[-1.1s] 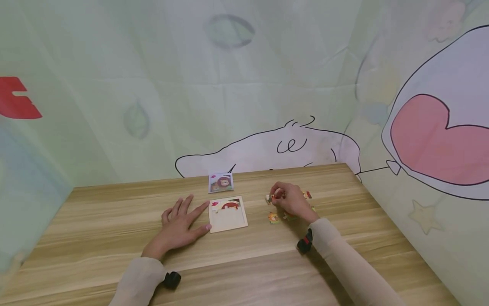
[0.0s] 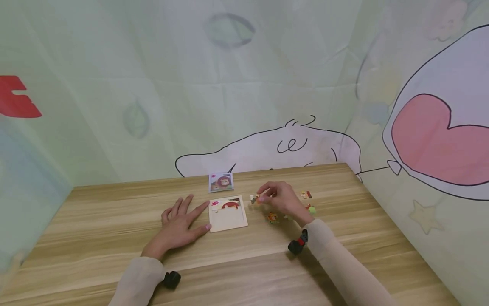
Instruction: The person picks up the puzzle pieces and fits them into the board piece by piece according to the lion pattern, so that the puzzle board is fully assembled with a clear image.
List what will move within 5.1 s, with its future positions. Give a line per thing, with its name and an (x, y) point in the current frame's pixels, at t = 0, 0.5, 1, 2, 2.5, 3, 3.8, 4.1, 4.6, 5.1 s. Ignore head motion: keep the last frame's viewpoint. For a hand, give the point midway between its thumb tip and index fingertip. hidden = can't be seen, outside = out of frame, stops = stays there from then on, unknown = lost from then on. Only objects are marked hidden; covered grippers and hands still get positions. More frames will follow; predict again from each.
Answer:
green and orange puzzle piece: (254, 199) (244, 203) (237, 207) (219, 214) stops
right hand: (249, 197) (239, 200) (231, 203) (215, 209) (213, 210) (214, 211) (217, 204) (227, 197) (245, 194) (263, 188)

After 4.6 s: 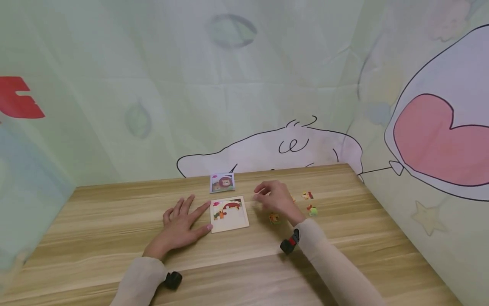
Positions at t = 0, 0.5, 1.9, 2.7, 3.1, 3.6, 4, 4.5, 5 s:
red and orange lion mane puzzle piece: hidden hidden (288, 197) (291, 196) (282, 195) (269, 201) (259, 203) (247, 204) (238, 207)
right hand: (246, 194) (264, 188) (278, 195) (279, 194) (271, 193) (258, 196) (249, 198) (236, 199) (228, 201)

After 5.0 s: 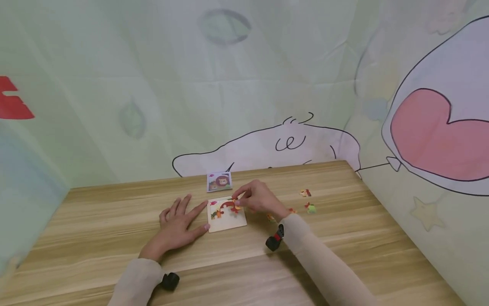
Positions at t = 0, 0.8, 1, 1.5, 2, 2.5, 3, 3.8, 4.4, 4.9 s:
red and orange lion mane puzzle piece: (235, 207) (224, 211) stops
right hand: (225, 201) (216, 205) (216, 206) (216, 206) (219, 206) (220, 205) (233, 196) (264, 188) (281, 188) (293, 189)

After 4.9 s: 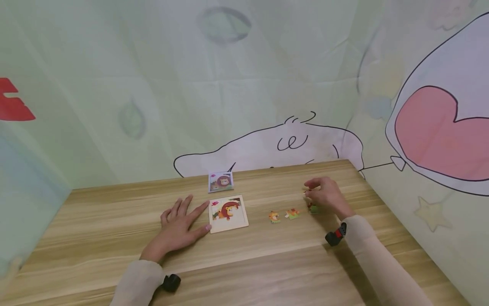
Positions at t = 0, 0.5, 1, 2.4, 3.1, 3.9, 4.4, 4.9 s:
red and cream lion face puzzle piece: (307, 192) (307, 193) (306, 192) (279, 198) (259, 203) (240, 209) (237, 209) (236, 210)
right hand: (295, 189) (300, 189) (301, 190) (273, 194) (253, 199) (235, 205) (230, 206) (229, 206)

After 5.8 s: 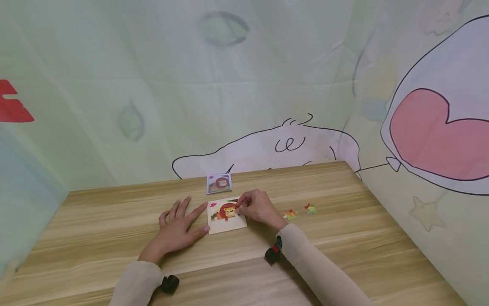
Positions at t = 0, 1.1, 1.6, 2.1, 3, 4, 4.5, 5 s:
orange and green corner puzzle piece: (272, 218) (272, 218) (272, 218) (272, 218) (269, 216) (249, 214) (239, 216) (228, 217)
right hand: (228, 208) (251, 205) (261, 211) (261, 214) (259, 210) (239, 209) (227, 209) (218, 211)

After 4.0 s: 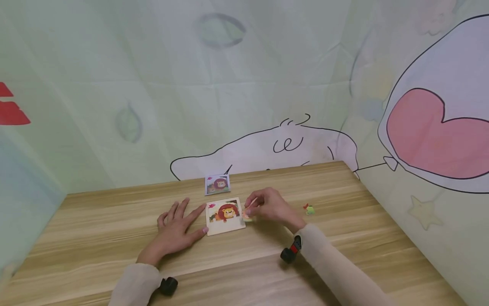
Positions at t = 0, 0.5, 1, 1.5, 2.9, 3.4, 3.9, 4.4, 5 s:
orange and green corner puzzle piece: (248, 215) (237, 217) (226, 218) (219, 222) (215, 224) stops
right hand: (237, 210) (226, 210) (216, 212) (210, 216) (207, 220) (207, 220) (207, 215) (213, 211) (231, 208)

